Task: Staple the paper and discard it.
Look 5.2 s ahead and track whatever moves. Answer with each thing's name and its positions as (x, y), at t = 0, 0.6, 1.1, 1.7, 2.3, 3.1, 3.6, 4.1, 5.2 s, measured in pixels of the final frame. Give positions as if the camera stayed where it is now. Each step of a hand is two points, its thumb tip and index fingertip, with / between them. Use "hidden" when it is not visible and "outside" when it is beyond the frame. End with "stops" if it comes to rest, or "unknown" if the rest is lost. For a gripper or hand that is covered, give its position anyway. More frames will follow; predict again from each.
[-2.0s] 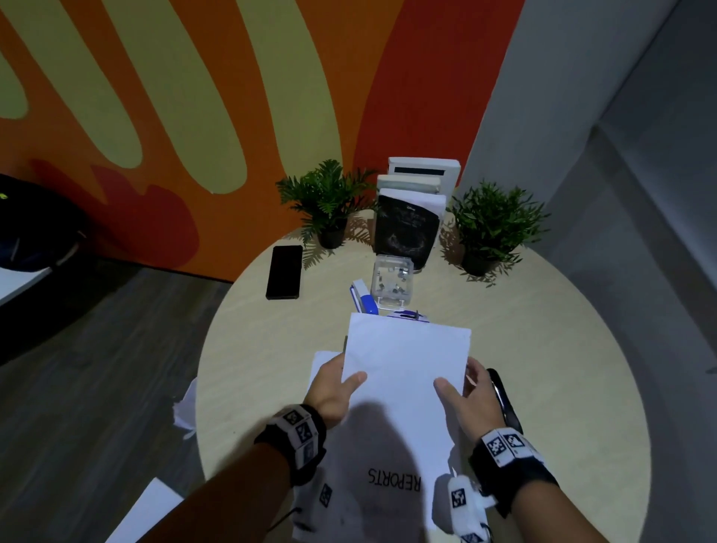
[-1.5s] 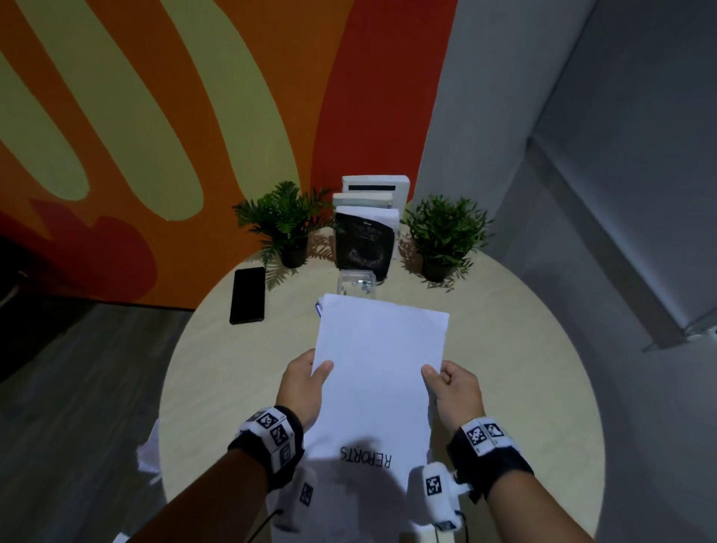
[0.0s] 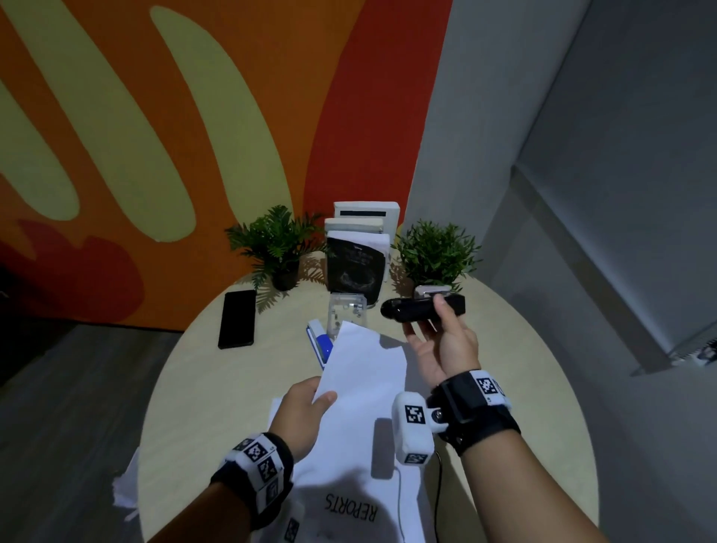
white paper set labeled REPORTS: (361, 431) (365, 436) (358, 425) (351, 429) (364, 333) (349, 397) (351, 415) (357, 422) (349, 427)
black stapler: (423, 307) (399, 287) (420, 291) (429, 418) (429, 415) (428, 410) (437, 389) (448, 311) (423, 401)
left hand: (330, 391)/(347, 384) (350, 385)/(367, 375) (332, 383)/(346, 382) (308, 390)/(320, 382) (296, 353)/(320, 332) (304, 367)/(307, 354) (308, 386)/(313, 372) (316, 394)/(326, 381) (308, 401)/(320, 391)
right hand: (429, 303)/(432, 299) (389, 280)/(403, 275) (406, 286)/(424, 274) (428, 422)/(437, 425) (394, 349)/(381, 344) (429, 397)/(438, 382) (436, 399)/(447, 398) (445, 301)/(457, 295) (422, 404)/(434, 410)

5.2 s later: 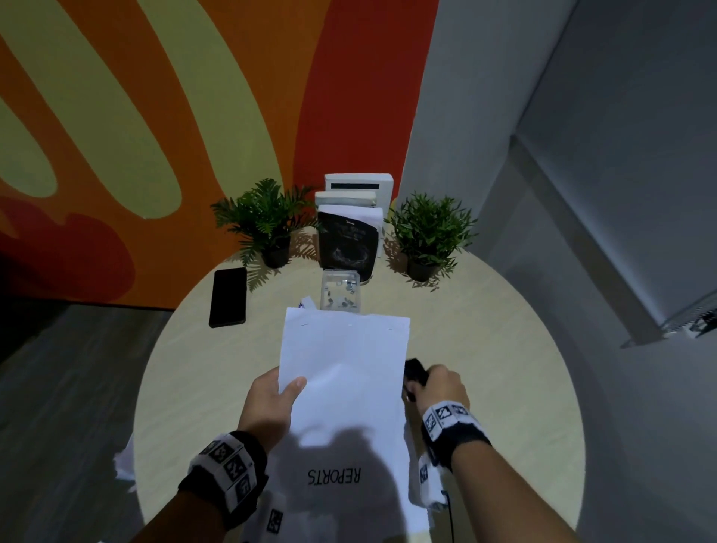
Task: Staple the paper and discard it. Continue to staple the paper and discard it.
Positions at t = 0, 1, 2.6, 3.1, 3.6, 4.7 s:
white paper set labeled REPORTS: (342, 403) (322, 333) (67, 386) (128, 451) (146, 444) hidden
black stapler: (416, 376) hidden (425, 397) stops
left hand: (299, 378)/(311, 368) (293, 316)/(301, 302) (42, 438)/(35, 431) (70, 480)/(76, 474) (110, 462)/(110, 458) (220, 397)/(232, 395)
right hand: (414, 379)/(427, 384) (385, 330)/(374, 338) (112, 395)/(112, 376) unknown

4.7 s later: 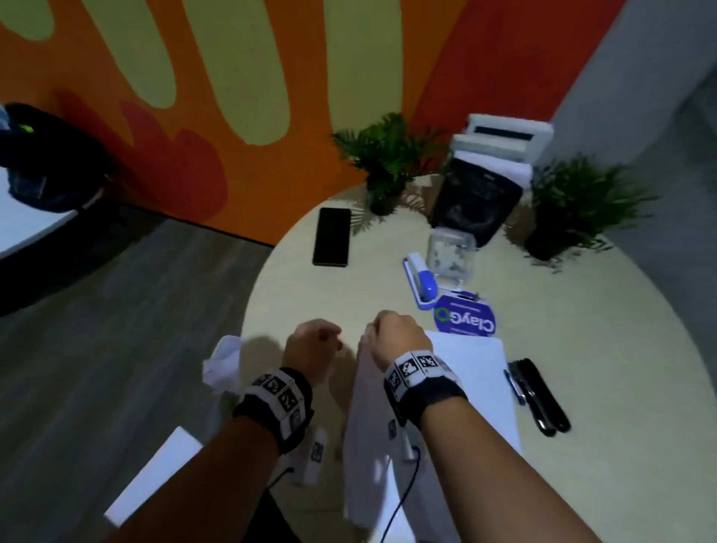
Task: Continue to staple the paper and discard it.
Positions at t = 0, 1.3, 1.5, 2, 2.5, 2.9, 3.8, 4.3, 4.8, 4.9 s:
blank white paper stack: (448, 414) (430, 396) (438, 375) (458, 311) (463, 305) (447, 315) (472, 349) (462, 342) (459, 334) (452, 340)
black stapler: (538, 395) (538, 395) (538, 395) (538, 395) (519, 374) (556, 343) (602, 197) (612, 214) (638, 230) (587, 273)
left hand: (327, 336)/(339, 337) (418, 379)/(410, 368) (425, 363)/(403, 326) (439, 299)/(446, 269) (446, 297)/(449, 295) (434, 282)/(442, 277) (497, 295)/(500, 317) (488, 287)/(473, 309) (461, 287)/(467, 305) (444, 287)/(449, 310)
right hand: (370, 328)/(374, 330) (485, 406)/(496, 379) (495, 381)/(506, 358) (525, 322)/(540, 297) (523, 386)/(542, 366) (562, 352)/(581, 356) (615, 181)/(606, 197) (658, 176)/(628, 192) (670, 198)/(645, 211) (597, 254)/(596, 258)

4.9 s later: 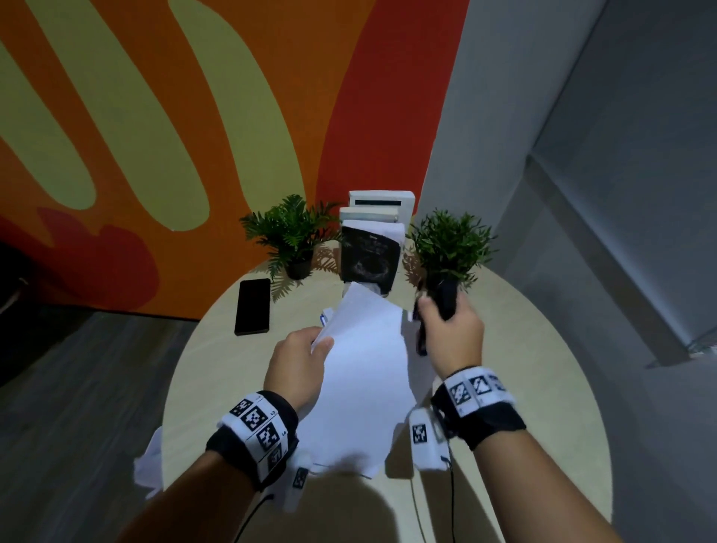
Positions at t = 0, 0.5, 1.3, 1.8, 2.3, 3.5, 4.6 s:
blank white paper stack: (364, 381) (343, 416) (331, 406) (337, 392) (351, 379) (357, 382) (345, 403)
black stapler: (437, 305) (424, 402) (427, 403) (428, 404) (459, 313) (389, 256) (413, 399)
left hand: (329, 336)/(335, 355) (311, 360)/(305, 380) (299, 350)/(295, 373) (298, 349)/(297, 367) (309, 345)/(319, 343) (346, 342)/(351, 358) (312, 357)/(320, 364)
right hand: (427, 290)/(431, 293) (421, 398)/(435, 403) (407, 339)/(399, 345) (422, 409)/(444, 405) (451, 303)/(450, 307) (383, 247)/(390, 254) (413, 402)/(427, 404)

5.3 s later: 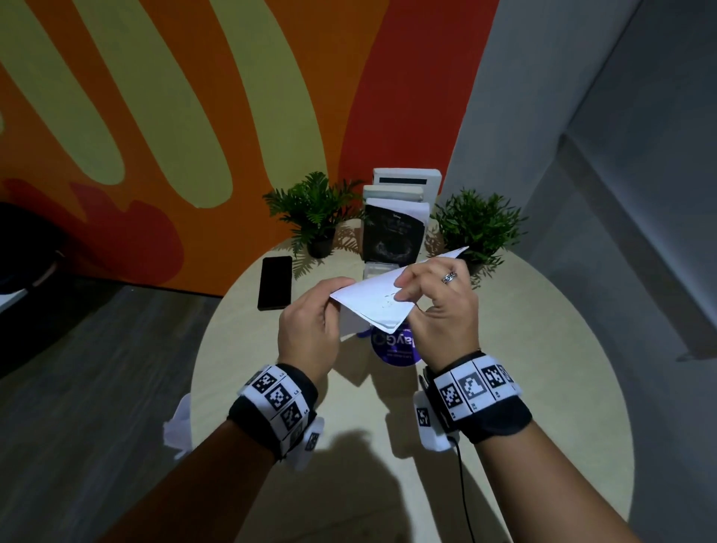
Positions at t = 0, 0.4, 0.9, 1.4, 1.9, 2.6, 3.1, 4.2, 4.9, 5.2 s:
blank white paper stack: (379, 300) (370, 341) (366, 377) (374, 389) (376, 386) (373, 379) (373, 383) (367, 365) (358, 358) (355, 358)
black stapler: hidden hidden (435, 379) (472, 288) (439, 266) (479, 278) (453, 271) (482, 283) (483, 299) (462, 299)
left hand: (326, 300)/(347, 282) (345, 307)/(362, 296) (328, 346)/(328, 341) (341, 356)/(345, 360) (356, 351)/(364, 348) (337, 346)/(342, 347) (345, 352)/(342, 361) (333, 336)/(338, 335) (324, 332)/(332, 326) (320, 332)/(327, 331)
right hand: (415, 300)/(402, 296) (401, 270)/(395, 247) (430, 387)/(447, 377) (459, 288)/(472, 281) (431, 260)/(440, 263) (482, 261)/(486, 257) (449, 260)/(464, 255) (494, 254)/(494, 253) (488, 276)/(473, 296) (464, 278)/(470, 277)

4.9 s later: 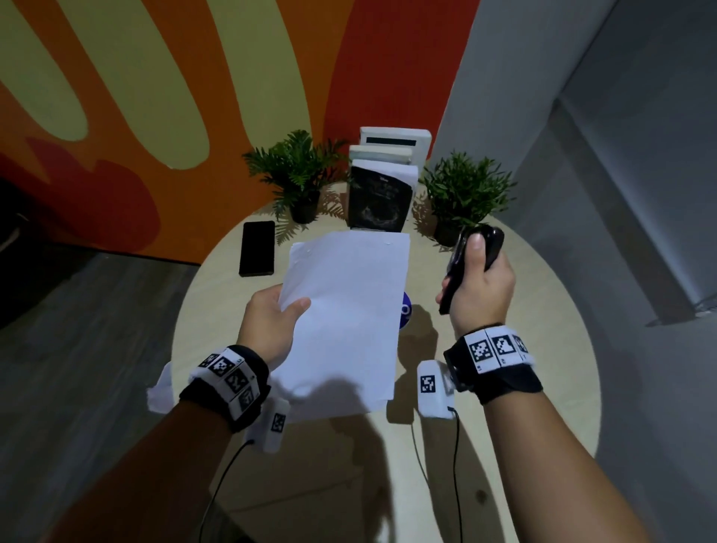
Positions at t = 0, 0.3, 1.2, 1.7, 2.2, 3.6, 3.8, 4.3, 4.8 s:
blank white paper stack: (342, 322) (339, 322) (349, 340) (355, 339) (358, 334) (365, 258) (327, 285) (223, 249) (250, 238)
black stapler: (470, 260) (449, 261) (422, 202) (434, 215) (423, 329) (435, 354) (435, 354) hidden hidden
left hand: (307, 296)/(315, 290) (303, 297)/(310, 295) (326, 305)/(335, 301) (330, 302)/(336, 304) (324, 304)/(327, 307) (293, 275)/(312, 262) (276, 272)/(289, 268) (168, 275)/(168, 255) (174, 250)/(179, 240)
right hand: (476, 238)/(460, 259) (451, 240)/(458, 239) (413, 190)/(420, 202) (429, 196)/(430, 208) (420, 333)/(431, 341) (431, 225)/(447, 192) (382, 264)/(407, 223) (317, 237)/(314, 247) (336, 228)/(312, 225)

